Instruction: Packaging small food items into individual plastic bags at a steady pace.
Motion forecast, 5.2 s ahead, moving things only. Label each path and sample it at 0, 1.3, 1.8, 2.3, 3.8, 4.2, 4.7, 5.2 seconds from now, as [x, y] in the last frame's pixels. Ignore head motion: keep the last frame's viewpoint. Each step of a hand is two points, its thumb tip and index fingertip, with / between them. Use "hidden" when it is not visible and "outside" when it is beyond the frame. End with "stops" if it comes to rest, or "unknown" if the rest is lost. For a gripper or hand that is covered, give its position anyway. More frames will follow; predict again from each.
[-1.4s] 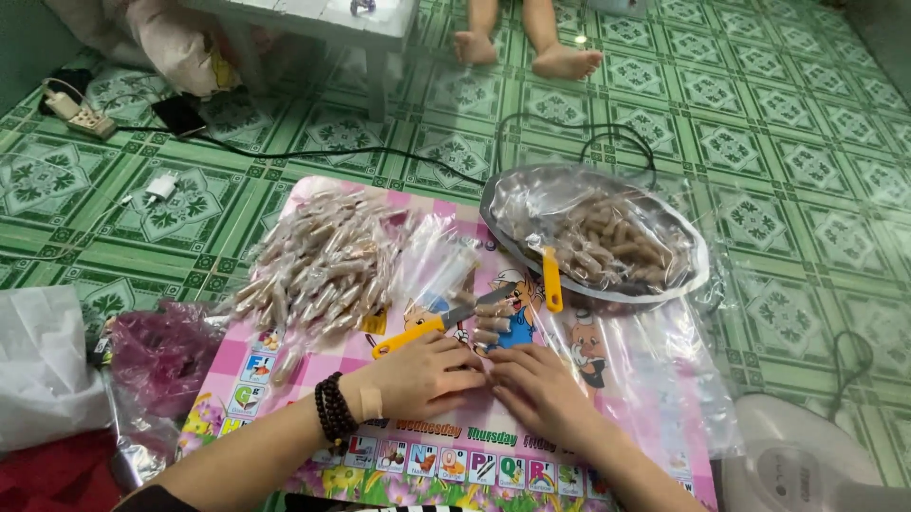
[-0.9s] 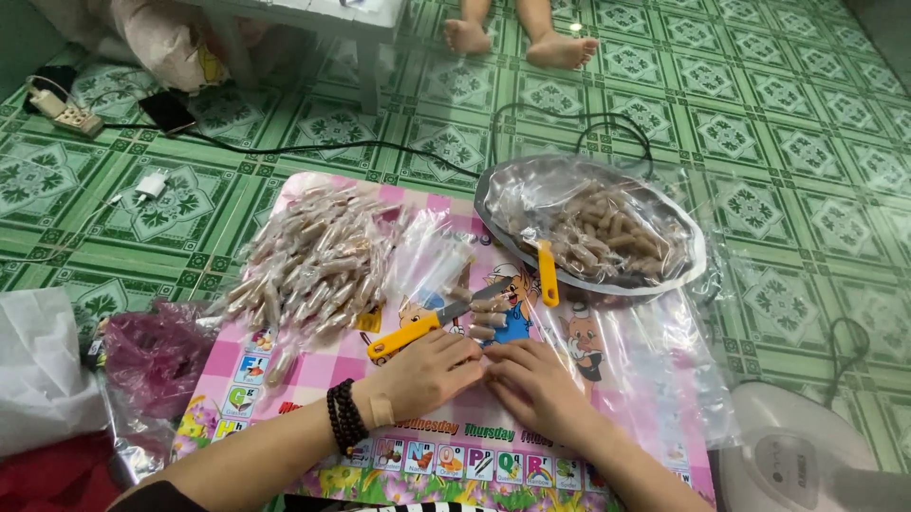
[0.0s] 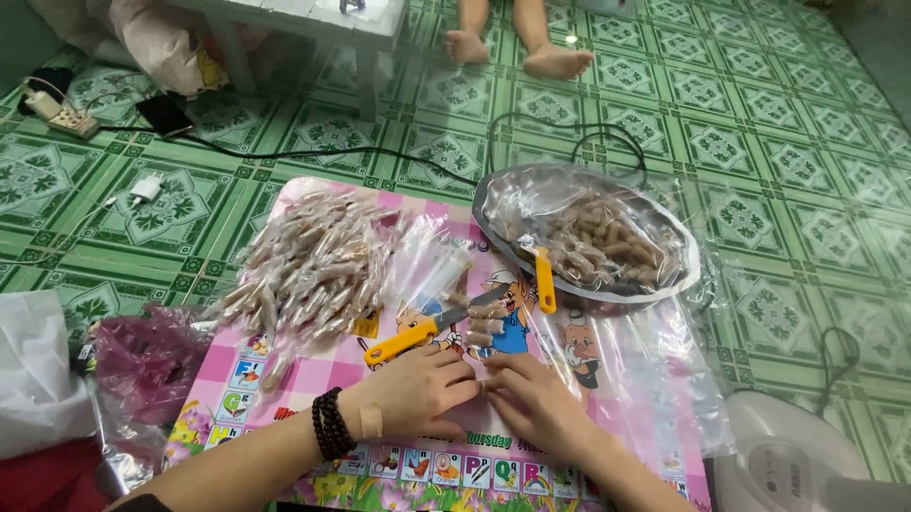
left hand: [469, 440]/[467, 394] [483, 412]/[471, 388] [476, 391]/[464, 390] [472, 379]/[483, 369] [473, 387]/[468, 379] [472, 384]/[461, 381] stops
right hand: [488, 398]/[487, 386] [482, 420]/[481, 386] [479, 409]/[484, 385] [489, 387]/[483, 378] [480, 399]/[478, 384] [479, 392]/[478, 382] stops

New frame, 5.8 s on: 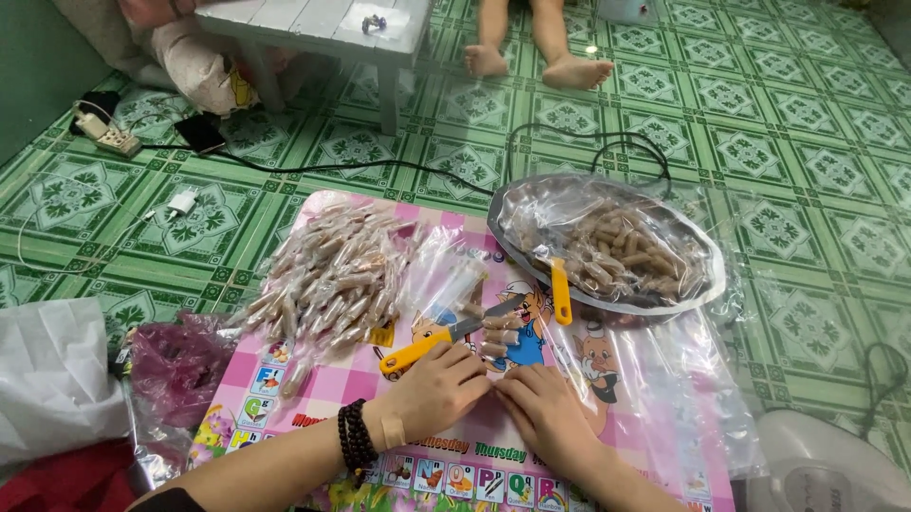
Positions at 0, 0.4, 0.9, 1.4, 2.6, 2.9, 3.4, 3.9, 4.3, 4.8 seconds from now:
small brown food stick in clear plastic wrapper: [492, 381] [490, 381] [490, 382] [497, 377] [494, 387] [496, 401] [497, 403] [492, 406] [486, 401] [488, 409]
left hand: [487, 387]/[479, 386] [490, 392]/[473, 386] [486, 385]/[476, 381] [482, 380]/[488, 376] [480, 386]/[482, 385] [485, 393]/[493, 394] [487, 402]/[497, 397] [488, 400]/[489, 398] [479, 395]/[490, 396] [485, 404]/[492, 405]
right hand: [497, 395]/[495, 386] [493, 403]/[492, 381] [494, 397]/[496, 385] [501, 392]/[500, 377] [504, 402]/[494, 372] [511, 412]/[498, 378] [515, 407]/[503, 393] [507, 420]/[493, 398] stops

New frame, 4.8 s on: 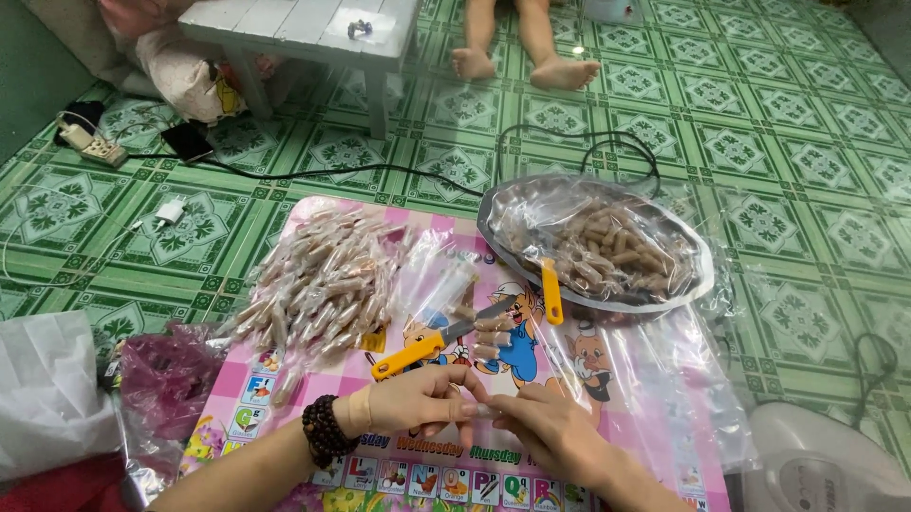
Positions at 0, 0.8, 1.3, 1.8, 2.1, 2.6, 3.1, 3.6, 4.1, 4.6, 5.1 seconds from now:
small brown food stick in clear plastic wrapper: [481, 411] [482, 402] [483, 408] [485, 432] [484, 432] [485, 430] [478, 409] [479, 398] [481, 423] [490, 422] [485, 405]
left hand: [478, 406]/[486, 407] [472, 394]/[488, 393] [476, 407]/[488, 389] [476, 429]/[495, 407] [481, 429]/[493, 406] [472, 429]/[462, 430] [480, 406]/[475, 408] [475, 389]/[483, 389] [469, 432]/[506, 397] [484, 427]/[480, 413] [480, 396]/[498, 420]
right hand: [505, 421]/[491, 399] [508, 412]/[489, 386] [497, 423]/[485, 393] [494, 431]/[491, 429] [496, 441]/[475, 420] [503, 444]/[488, 418] [498, 429]/[484, 401] [507, 411]/[487, 389] [501, 430]/[486, 432] [506, 437]/[490, 428] [519, 415]/[493, 394]

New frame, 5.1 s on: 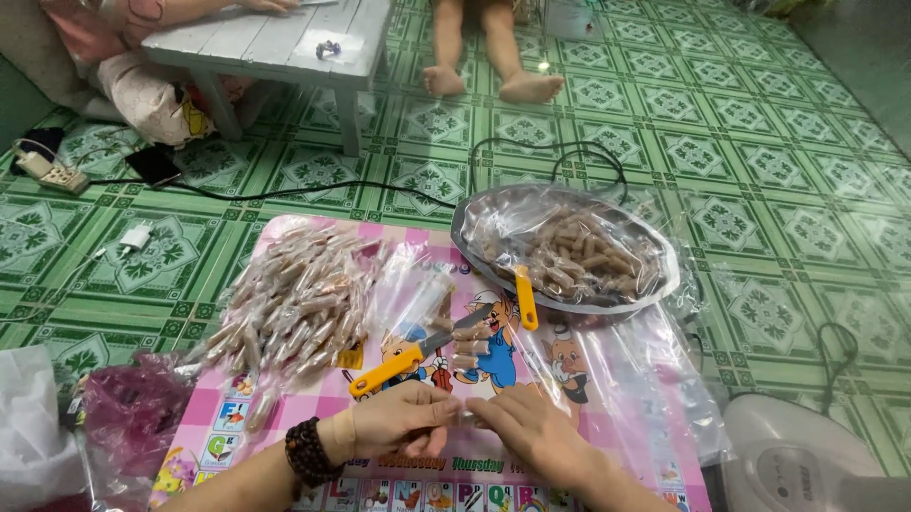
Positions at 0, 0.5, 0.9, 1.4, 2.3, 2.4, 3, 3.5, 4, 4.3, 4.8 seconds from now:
small brown food stick in clear plastic wrapper: [464, 412] [469, 422] [460, 422] [469, 441] [455, 425] [456, 423] [463, 431] [473, 448] [465, 424] [456, 416] [470, 438]
left hand: [458, 403]/[477, 426] [465, 426]/[458, 429] [459, 407]/[427, 458] [452, 464]/[491, 414] [455, 407]/[445, 446] [455, 406]/[456, 442] [467, 436]/[472, 405] [460, 462]/[464, 449] [462, 413]/[467, 440] [458, 404]/[468, 436] [464, 447]/[463, 430]
right hand: [498, 420]/[471, 400] [488, 432]/[475, 434] [485, 423]/[466, 401] [478, 438]/[460, 442] [481, 431]/[463, 413] [483, 431]/[466, 412] [482, 431]/[477, 442] [479, 437]/[487, 459] [476, 443]/[464, 413] [475, 431]/[466, 404] [481, 443]/[475, 450]

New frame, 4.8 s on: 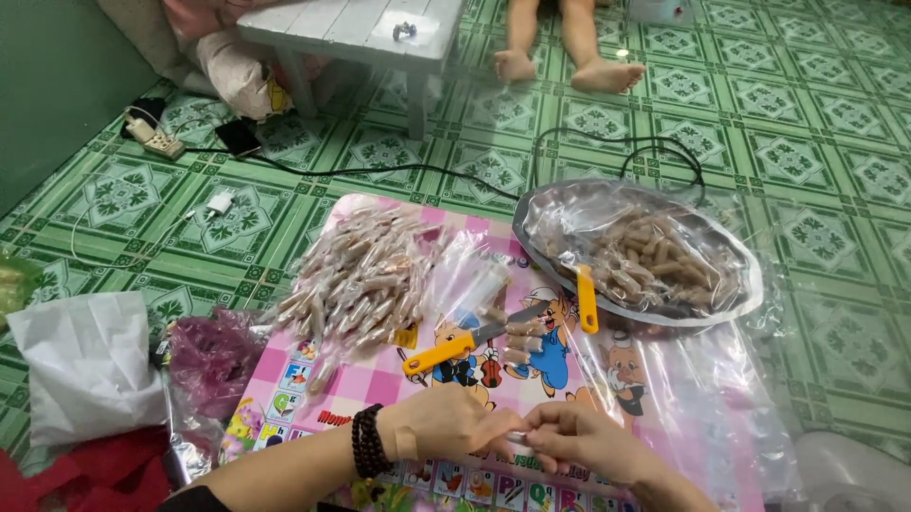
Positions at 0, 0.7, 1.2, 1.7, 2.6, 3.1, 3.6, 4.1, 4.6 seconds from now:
small brown food stick in clear plastic wrapper: [517, 437] [514, 413] [515, 440] [509, 410] [521, 417] [516, 412] [520, 433] [522, 415] [526, 413]
left hand: [510, 445]/[511, 428] [512, 403]/[519, 420] [506, 459]/[512, 439] [509, 393]/[483, 440] [516, 436]/[513, 407] [512, 402]/[530, 425] [513, 450]/[526, 418] [518, 402]/[511, 422] [517, 414]/[530, 430]
right hand: [528, 444]/[521, 450] [528, 429]/[516, 401] [528, 447]/[523, 456] [529, 432]/[516, 406] [534, 430]/[523, 393] [526, 431]/[524, 402] [533, 438]/[536, 447] [534, 426]/[523, 401] [534, 420]/[523, 409]

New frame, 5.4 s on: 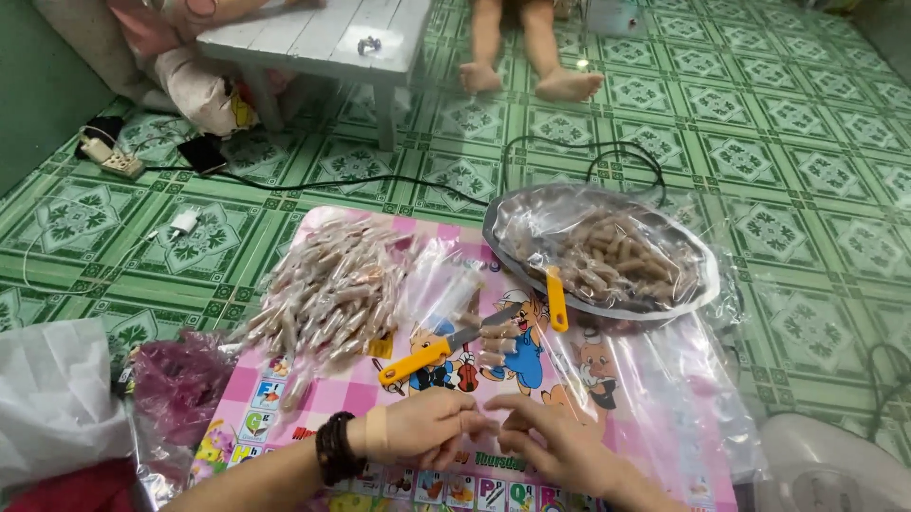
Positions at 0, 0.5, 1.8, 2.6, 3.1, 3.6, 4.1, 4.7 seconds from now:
small brown food stick in clear plastic wrapper: [490, 427] [495, 415] [499, 411] [491, 409] [493, 405] [502, 409] [421, 260] hidden
left hand: [491, 419]/[477, 443] [493, 419]/[510, 399] [488, 430]/[458, 435] [479, 411]/[468, 428] [484, 409]/[483, 430] [489, 423]/[473, 416] [415, 286]/[397, 280] [388, 313]/[353, 332]
right hand: [500, 439]/[485, 414] [512, 420]/[499, 412] [519, 415]/[508, 408] [512, 422]/[493, 391] [522, 417]/[506, 387] [518, 404]/[519, 434] [508, 408]/[519, 440] [503, 420]/[522, 441]

